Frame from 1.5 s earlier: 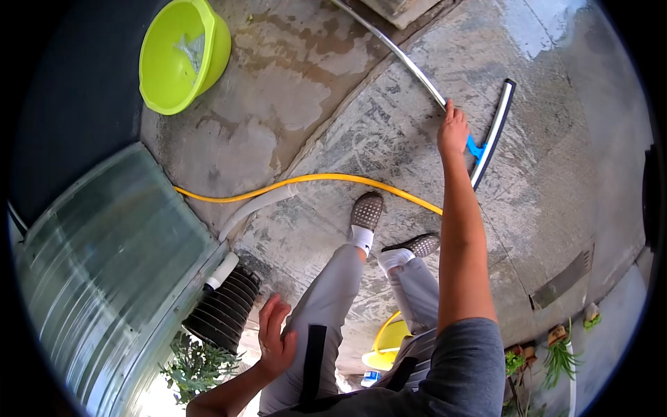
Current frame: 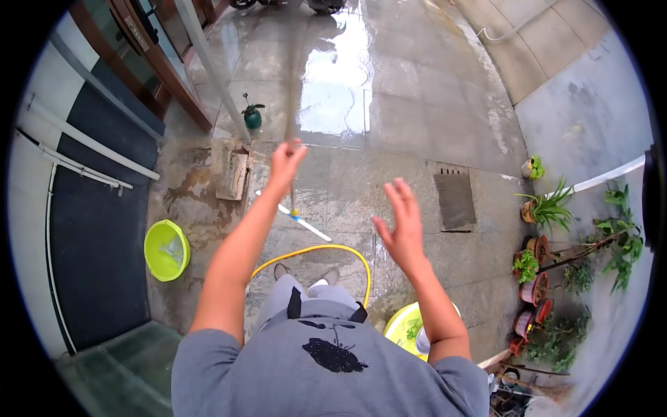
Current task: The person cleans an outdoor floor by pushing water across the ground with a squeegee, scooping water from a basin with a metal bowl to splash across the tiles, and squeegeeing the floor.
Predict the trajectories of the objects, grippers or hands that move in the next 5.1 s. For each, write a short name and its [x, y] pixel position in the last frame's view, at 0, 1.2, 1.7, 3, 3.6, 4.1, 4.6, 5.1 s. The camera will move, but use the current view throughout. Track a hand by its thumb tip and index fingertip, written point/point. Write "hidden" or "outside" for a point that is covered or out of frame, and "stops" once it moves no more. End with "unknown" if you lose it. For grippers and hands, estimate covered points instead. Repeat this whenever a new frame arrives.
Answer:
long-handled floor squeegee with blue grip: [291, 133] [417, 121] [425, 83] [450, 78] [486, 52] [486, 57] [518, 92] [547, 139]
left hand: [305, 150]/[299, 143] [403, 144]/[403, 142] [418, 107]/[417, 103] [435, 93]/[434, 93] [483, 63]/[482, 63] [477, 72]/[474, 71] [511, 104]/[511, 104] [549, 159]/[549, 160]
right hand: [378, 219]/[389, 188] [490, 107]/[496, 101] [496, 71]/[498, 62] [485, 72]/[488, 73] [512, 47]/[512, 47] [514, 55]/[514, 56] [547, 98]/[547, 99] [579, 136]/[580, 137]

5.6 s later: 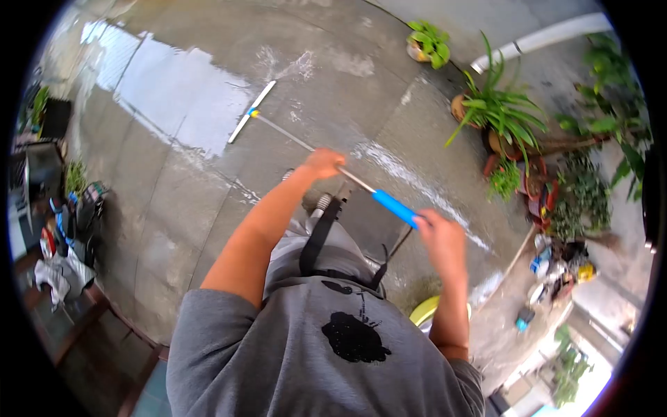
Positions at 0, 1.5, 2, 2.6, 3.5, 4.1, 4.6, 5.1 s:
long-handled floor squeegee with blue grip: [342, 170] [237, 5] [176, 84] outside [154, 20] [128, 28] outside outside
left hand: [337, 172]/[340, 165] [289, 26]/[289, 25] [199, 104]/[199, 103] outside [170, 39]/[169, 37] [145, 38]/[144, 38] outside outside
right hand: [417, 219]/[419, 214] outside [184, 20]/[192, 20] outside outside outside unknown

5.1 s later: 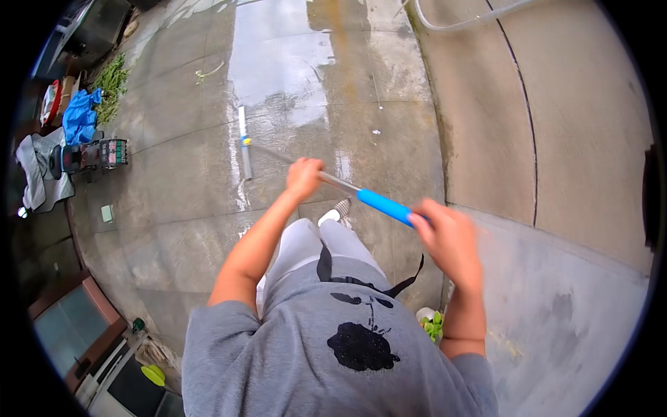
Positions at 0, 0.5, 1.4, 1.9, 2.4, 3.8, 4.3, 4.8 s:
long-handled floor squeegee with blue grip: [322, 175] [243, 141] [318, 22] [193, 85] [219, 39] [209, 8] outside outside
left hand: [317, 175]/[318, 171] [245, 153]/[243, 149] [355, 50]/[352, 50] [209, 103]/[207, 102] [240, 53]/[239, 50] [214, 35]/[214, 32] outside outside
right hand: [412, 219]/[420, 218] [297, 128]/[301, 127] outside [216, 48]/[222, 41] [241, 5]/[248, 3] outside outside outside

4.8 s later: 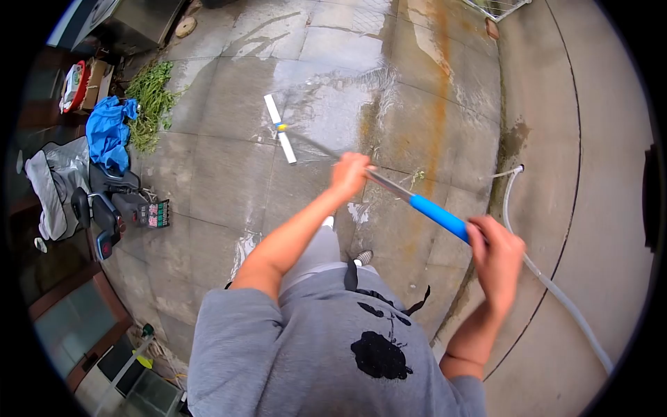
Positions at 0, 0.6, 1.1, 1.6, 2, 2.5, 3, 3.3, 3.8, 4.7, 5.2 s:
long-handled floor squeegee with blue grip: [370, 174] [334, 148] [471, 216] [495, 240] [485, 205] [495, 92] [467, 95] [433, 135] [467, 13] [443, 74] [491, 92]
left hand: [373, 169]/[364, 169] [329, 154]/[332, 149] [463, 224]/[471, 216] [505, 290]/[512, 284] [520, 215]/[517, 209] [525, 108]/[526, 104] [484, 5]/[484, 13] [472, 56]/[465, 62] outside outside [507, 25]/[503, 30]
right hand: [472, 227]/[475, 224] [421, 176]/[426, 178] [508, 292]/[511, 294] [563, 317]/[551, 296] [474, 196]/[467, 192] [478, 83]/[477, 84] [447, 122]/[444, 126] [411, 169]/[410, 170] [450, 35]/[449, 52] [433, 109]/[429, 112] [478, 107]/[475, 101]

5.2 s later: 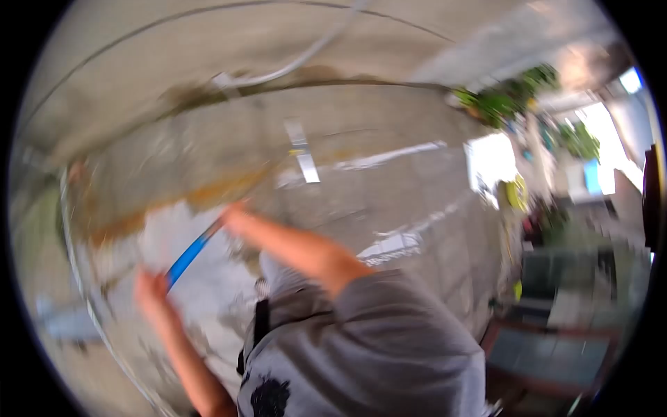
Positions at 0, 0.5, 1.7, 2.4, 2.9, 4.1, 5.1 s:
long-handled floor squeegee with blue grip: [221, 221] [165, 165] [105, 281] [153, 270] [139, 181] [300, 378] [300, 412]
left hand: [142, 275]/[150, 271] [63, 233]/[45, 231] [113, 248]/[100, 246] [171, 233]/[164, 229] [170, 143]/[167, 143] [295, 355]/[294, 355] [271, 381]/[268, 384]
right hand: [227, 208]/[220, 213] [153, 184]/[167, 175] [128, 280]/[133, 278] [134, 202]/[143, 215] [146, 128]/[151, 121] [269, 394]/[263, 395] outside

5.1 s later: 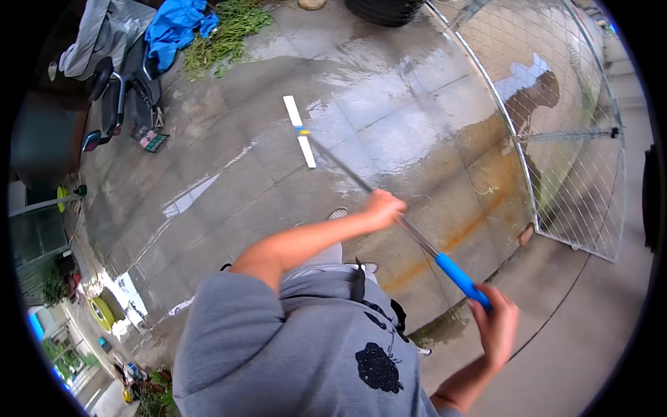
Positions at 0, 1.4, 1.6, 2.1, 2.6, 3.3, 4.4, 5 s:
long-handled floor squeegee with blue grip: [371, 192] [466, 185] [497, 190] [527, 220] [505, 268] [505, 179] [260, 279] [126, 312]
left hand: [394, 216]/[398, 213] [438, 183]/[441, 182] [473, 193]/[473, 192] [505, 247]/[508, 247] [475, 279]/[479, 281] [478, 177]/[481, 181] [281, 249]/[284, 251] [142, 296]/[143, 299]
right hand: [471, 302]/[480, 287] [516, 247]/[518, 241] [540, 251]/[543, 246] [547, 305]/[552, 300] [528, 279]/[533, 278] [513, 227]/[515, 228] [187, 291]/[188, 289] [87, 303]/[87, 309]

